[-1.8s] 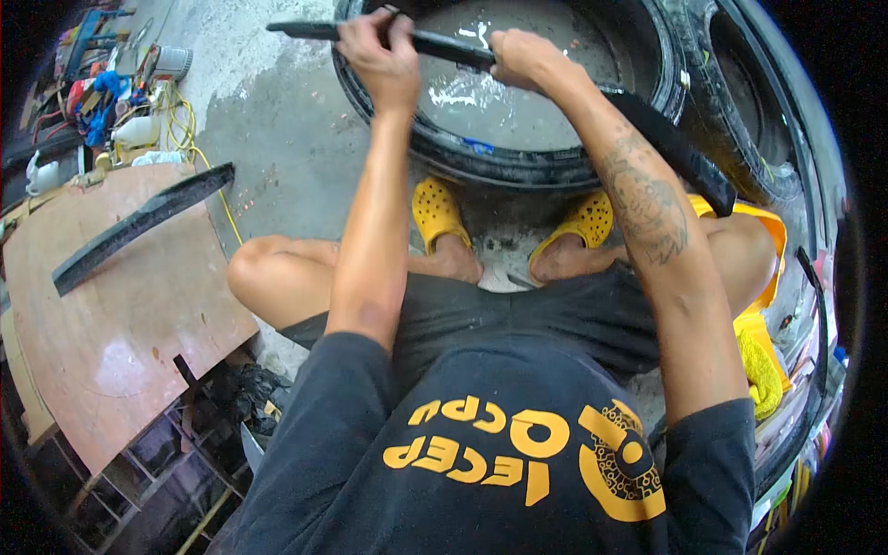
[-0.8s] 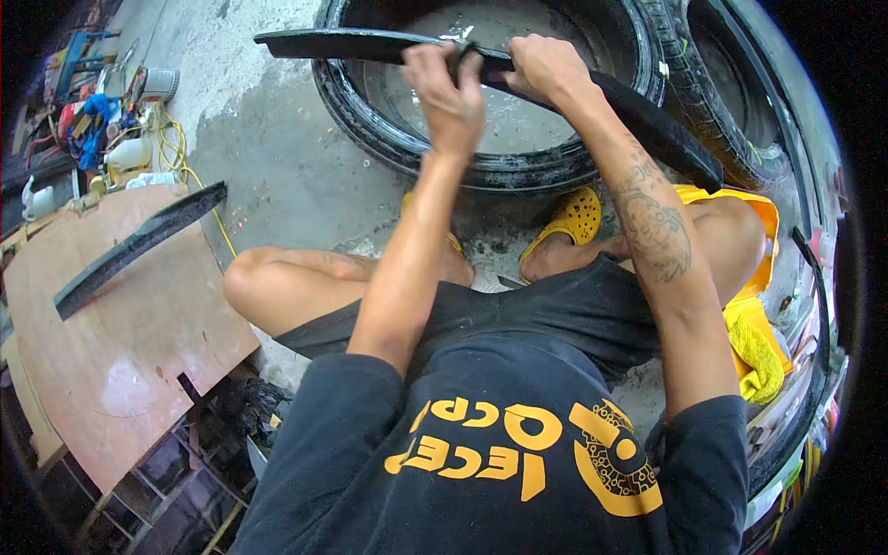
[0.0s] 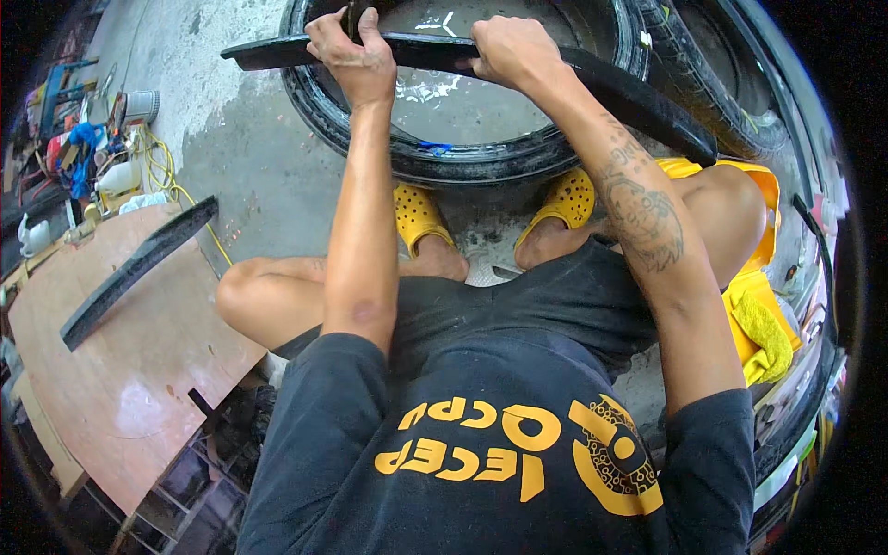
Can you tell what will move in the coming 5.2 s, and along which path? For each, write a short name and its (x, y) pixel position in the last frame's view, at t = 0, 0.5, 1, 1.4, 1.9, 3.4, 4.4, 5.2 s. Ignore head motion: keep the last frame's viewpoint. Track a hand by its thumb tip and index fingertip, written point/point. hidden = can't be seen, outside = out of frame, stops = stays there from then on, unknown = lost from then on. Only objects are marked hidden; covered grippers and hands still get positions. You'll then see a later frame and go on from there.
long curved black plastic trim: (465, 55) (469, 60) (462, 56) (472, 58) (467, 53) (478, 59) (476, 70) (466, 70)
black sandpaper block: (355, 19) (430, 49) (341, 31) (409, 37) (370, 19) (411, 42) (428, 57) (305, 55)
left hand: (402, 15)/(377, 16) (433, 38)/(412, 32) (385, 22)/(369, 19) (412, 38)/(397, 29) (390, 19)/(377, 14) (395, 34)/(386, 26) (408, 53)/(393, 44) (349, 55)/(339, 47)
right hand: (486, 61)/(491, 48) (486, 62)/(494, 51) (483, 61)/(492, 45) (484, 62)/(493, 48) (472, 61)/(494, 46) (489, 64)/(502, 49) (499, 67)/(503, 70) (494, 78)/(499, 76)

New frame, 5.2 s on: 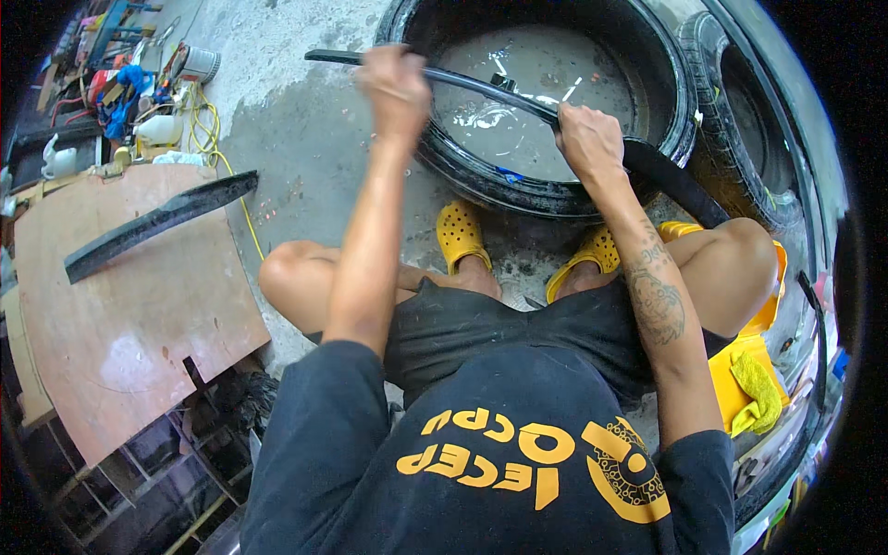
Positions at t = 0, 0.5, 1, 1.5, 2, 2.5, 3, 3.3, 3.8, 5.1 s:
long curved black plastic trim: (538, 110) (532, 113) (566, 132) (546, 135) (546, 135) (546, 135) (546, 135) (554, 144) (551, 141) (538, 130)
black sandpaper block: (404, 58) (339, 59) (369, 118) (373, 152) (430, 130) (638, 91) (496, 83) (570, 148) (516, 123) (508, 101)
left hand: (444, 70)/(437, 60) (347, 56)/(340, 61) (365, 110)/(367, 104) (360, 145)/(356, 138) (436, 117)/(444, 109) (631, 69)/(640, 75) (508, 75)/(502, 72) (569, 144)/(559, 125) (552, 134)/(545, 119) (534, 111)/(511, 105)
right hand: (563, 123)/(567, 122) (558, 126)/(561, 127) (544, 147)/(567, 111) (777, 258)/(770, 256) (755, 218)/(744, 209) (802, 171)/(785, 154) (601, 192)/(610, 133) (603, 172)/(597, 141) (600, 171)/(601, 141) (565, 155)/(568, 128)

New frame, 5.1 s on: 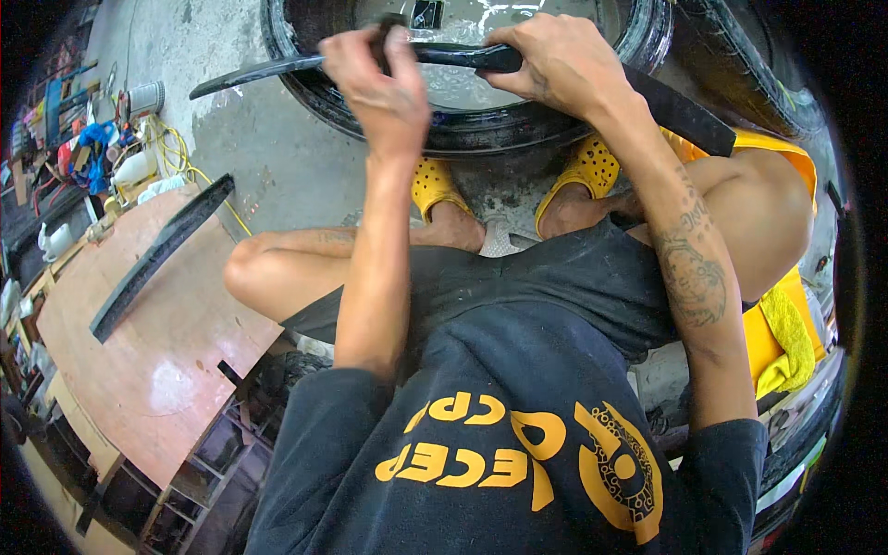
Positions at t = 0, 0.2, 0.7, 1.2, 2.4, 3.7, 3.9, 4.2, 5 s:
black sandpaper block: (388, 40) (447, 65) (456, 65) (456, 58) (397, 35) (437, 65) (392, 61) (424, 67) (460, 71)
left hand: (427, 38)/(396, 42) (453, 54)/(428, 49) (447, 47)/(432, 43) (452, 49)/(428, 37) (426, 33)/(407, 30) (433, 57)/(406, 42) (410, 56)/(383, 47) (431, 58)/(404, 50) (454, 62)/(427, 48)
right hand: (495, 75)/(491, 40) (496, 72)/(495, 40) (500, 75)/(513, 45) (499, 68)/(514, 43) (493, 70)/(507, 43) (493, 66)/(492, 30) stops

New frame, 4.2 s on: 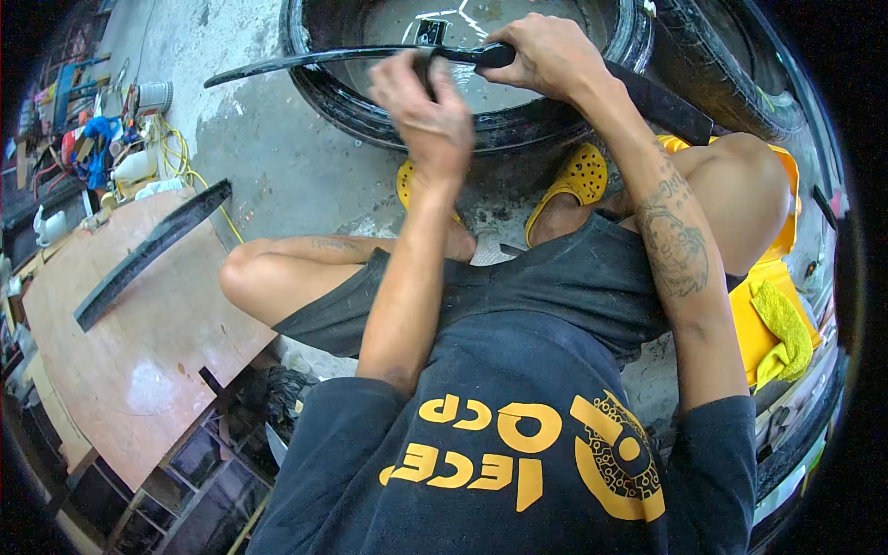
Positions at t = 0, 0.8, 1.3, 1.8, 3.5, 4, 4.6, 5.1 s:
long curved black plastic trim: (450, 53) (452, 58) (454, 55) (444, 51) (472, 60) (491, 68) (443, 59) (434, 55)
black sandpaper block: (427, 68) (460, 73) (435, 68) (404, 48) (300, 62) (300, 70) (306, 58) (247, 47)
small white soap piece: (649, 8) (649, 8) (649, 8) (649, 8) hidden (650, 11) (476, 24) (415, 48)
left hand: (435, 60)/(410, 52) (455, 65)/(431, 51) (442, 62)/(416, 51) (436, 43)/(409, 35) (313, 51)/(290, 50) (312, 59)/(288, 56) (310, 50)/(289, 50) (254, 45)/(237, 47)
right hand: (489, 70)/(488, 41) (491, 73)/(492, 43) (492, 74)/(504, 55) (493, 73)/(491, 41) (544, 45)/(538, 11) (642, 22)/outside (475, 32)/(481, 17) (422, 59)/(420, 38)

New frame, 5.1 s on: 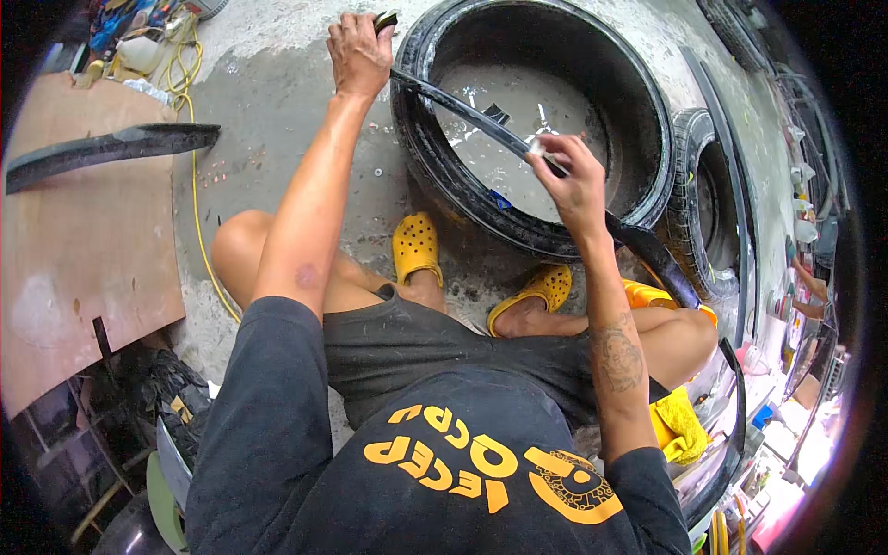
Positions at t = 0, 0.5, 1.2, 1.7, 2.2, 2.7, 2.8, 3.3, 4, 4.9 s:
long curved black plastic trim: (519, 148) (501, 136) (556, 182) (549, 183) (543, 175) (579, 161) (591, 166) (591, 174) (578, 171) (576, 189)
black sandpaper block: (384, 24) (385, 24) (376, 27) (369, 29) (366, 29) (415, 41) (437, 51) (446, 61) (431, 44) (482, 115)
small white soap piece: (536, 144) hidden hidden (662, 178) stops
left hand: (393, 27)/(376, 15) (388, 24)/(375, 15) (380, 26)/(369, 16) (379, 27)/(364, 16) (381, 25)/(362, 17) (429, 41)/(415, 30) (447, 53)/(436, 41) (454, 61)/(445, 44) (438, 46)/(427, 29) (484, 111)/(476, 96)
right hand: (534, 155)/(541, 139) (424, 103)/(422, 86) (655, 147)/(660, 139) (662, 181)/(667, 174) (623, 154)/(632, 136) (610, 188)/(601, 160) (618, 193)/(610, 165) (556, 163)/(559, 151) (534, 156)/(537, 143) (539, 159)/(540, 159)

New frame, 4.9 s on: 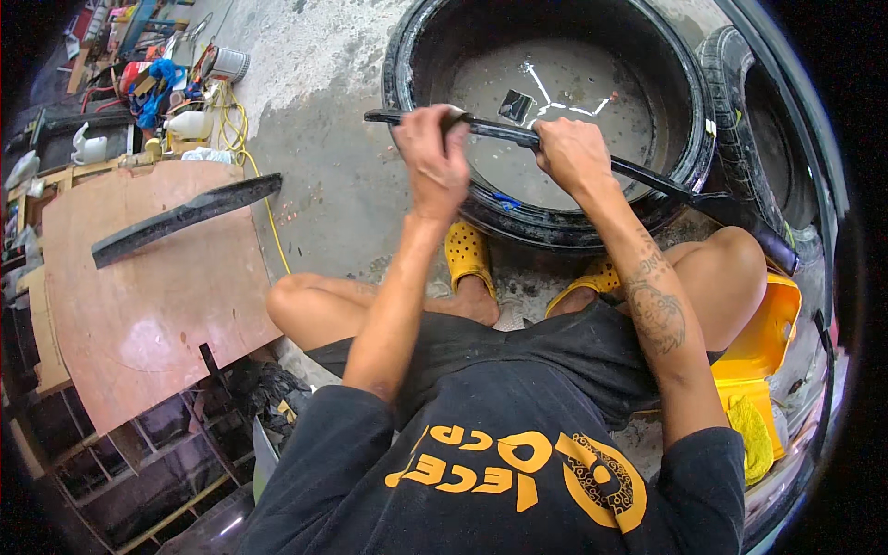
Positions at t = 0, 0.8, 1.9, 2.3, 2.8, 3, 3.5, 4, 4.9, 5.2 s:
long curved black plastic trim: (608, 162) (615, 158) (605, 170) (608, 169) (685, 213) (685, 213) (685, 213) (685, 213) (656, 169) (659, 175)
black sandpaper block: (452, 126) (483, 120) (379, 135) (353, 136) (350, 169) (338, 190) (359, 174) (569, 114) (721, 190) (720, 184)
left hand: (453, 122)/(440, 110) (492, 123)/(480, 108) (410, 127)/(398, 122) (366, 130)/(352, 128) (350, 162)/(352, 157) (337, 183)/(333, 174) (346, 169)/(345, 160) (570, 106)/(571, 92) (717, 200)/(725, 182) (719, 194)/(726, 179)
right hand: (545, 145)/(547, 144) (542, 135)/(548, 134) (548, 148)/(550, 141) (539, 149)/(548, 142) (596, 161)/(613, 119) (815, 277)/(810, 266) (721, 310)/(713, 309) (788, 322)/(788, 301) (745, 188)/(741, 211) (745, 179)/(742, 204)

